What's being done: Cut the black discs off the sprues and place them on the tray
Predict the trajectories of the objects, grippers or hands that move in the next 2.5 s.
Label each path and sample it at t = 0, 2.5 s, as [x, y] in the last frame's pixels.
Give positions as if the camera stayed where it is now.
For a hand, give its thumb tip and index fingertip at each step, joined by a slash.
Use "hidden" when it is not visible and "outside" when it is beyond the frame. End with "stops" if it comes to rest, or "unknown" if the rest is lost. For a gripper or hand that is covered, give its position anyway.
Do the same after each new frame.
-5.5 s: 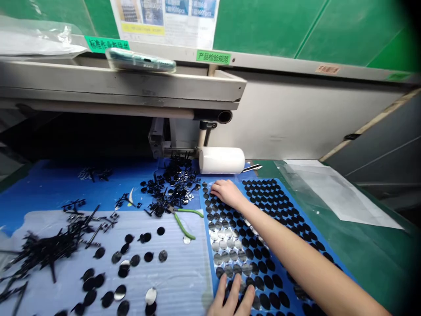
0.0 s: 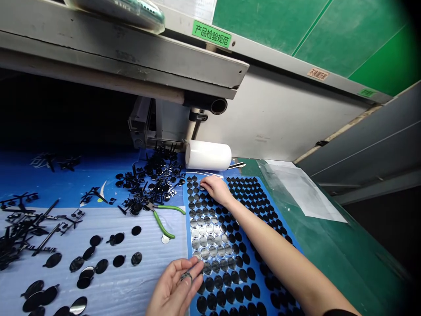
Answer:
handful of black discs: [186, 277] [127, 305]
left hand: [192, 269]/[190, 266] [127, 294]/[132, 283]
right hand: [201, 183]/[200, 181] [171, 223]/[168, 222]

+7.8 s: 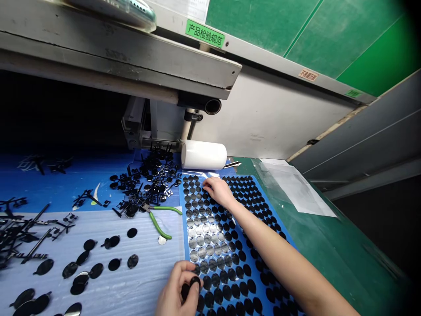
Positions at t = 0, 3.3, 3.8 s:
right hand: [204, 185]/[203, 182] [200, 179]/[198, 177] [119, 275]/[120, 259]

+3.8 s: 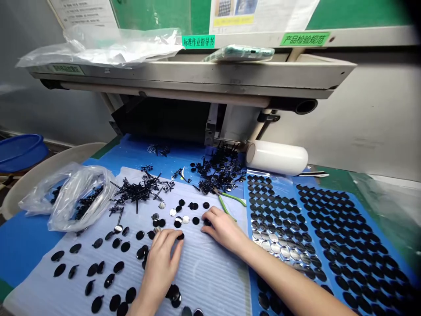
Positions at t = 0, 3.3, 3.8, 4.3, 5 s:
black plastic disc: [195, 220] [195, 220] [218, 228] [248, 238] [303, 196]
left hand: [184, 239]/[187, 236] [225, 230]/[222, 223] unknown
right hand: [203, 228]/[203, 219] [282, 197]/[278, 196] unknown

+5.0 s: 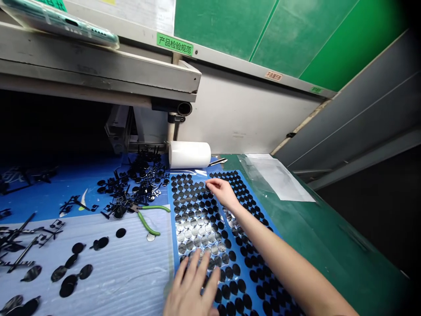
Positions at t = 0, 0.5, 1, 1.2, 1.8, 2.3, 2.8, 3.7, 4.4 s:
black plastic disc: [121, 233] [121, 233] [121, 233] [121, 233] [126, 237] [131, 241] [181, 228] hidden hidden
black plastic disc: [103, 242] [103, 242] [103, 242] [103, 242] [107, 253] [111, 263] [142, 254] [187, 241] hidden
right hand: [205, 187]/[203, 186] [206, 181]/[204, 178] [205, 183]/[203, 179] [204, 180]/[203, 178] [111, 235]/[119, 228] [134, 245]/[130, 244] [180, 232]/[178, 225] unknown

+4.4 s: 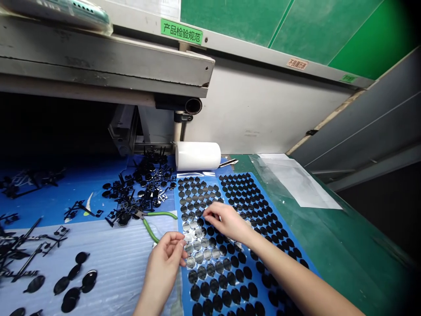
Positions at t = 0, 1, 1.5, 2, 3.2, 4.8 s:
left hand: [185, 237]/[188, 238] [206, 262]/[220, 265] [171, 255]/[175, 250] [156, 252]/[157, 248] [202, 236]/[203, 231] [136, 241]/[135, 232]
right hand: [208, 214]/[205, 216] [219, 265]/[211, 257] [211, 199]/[209, 198] [209, 179]/[208, 176] [199, 229]/[199, 228] [215, 179]/[214, 176]

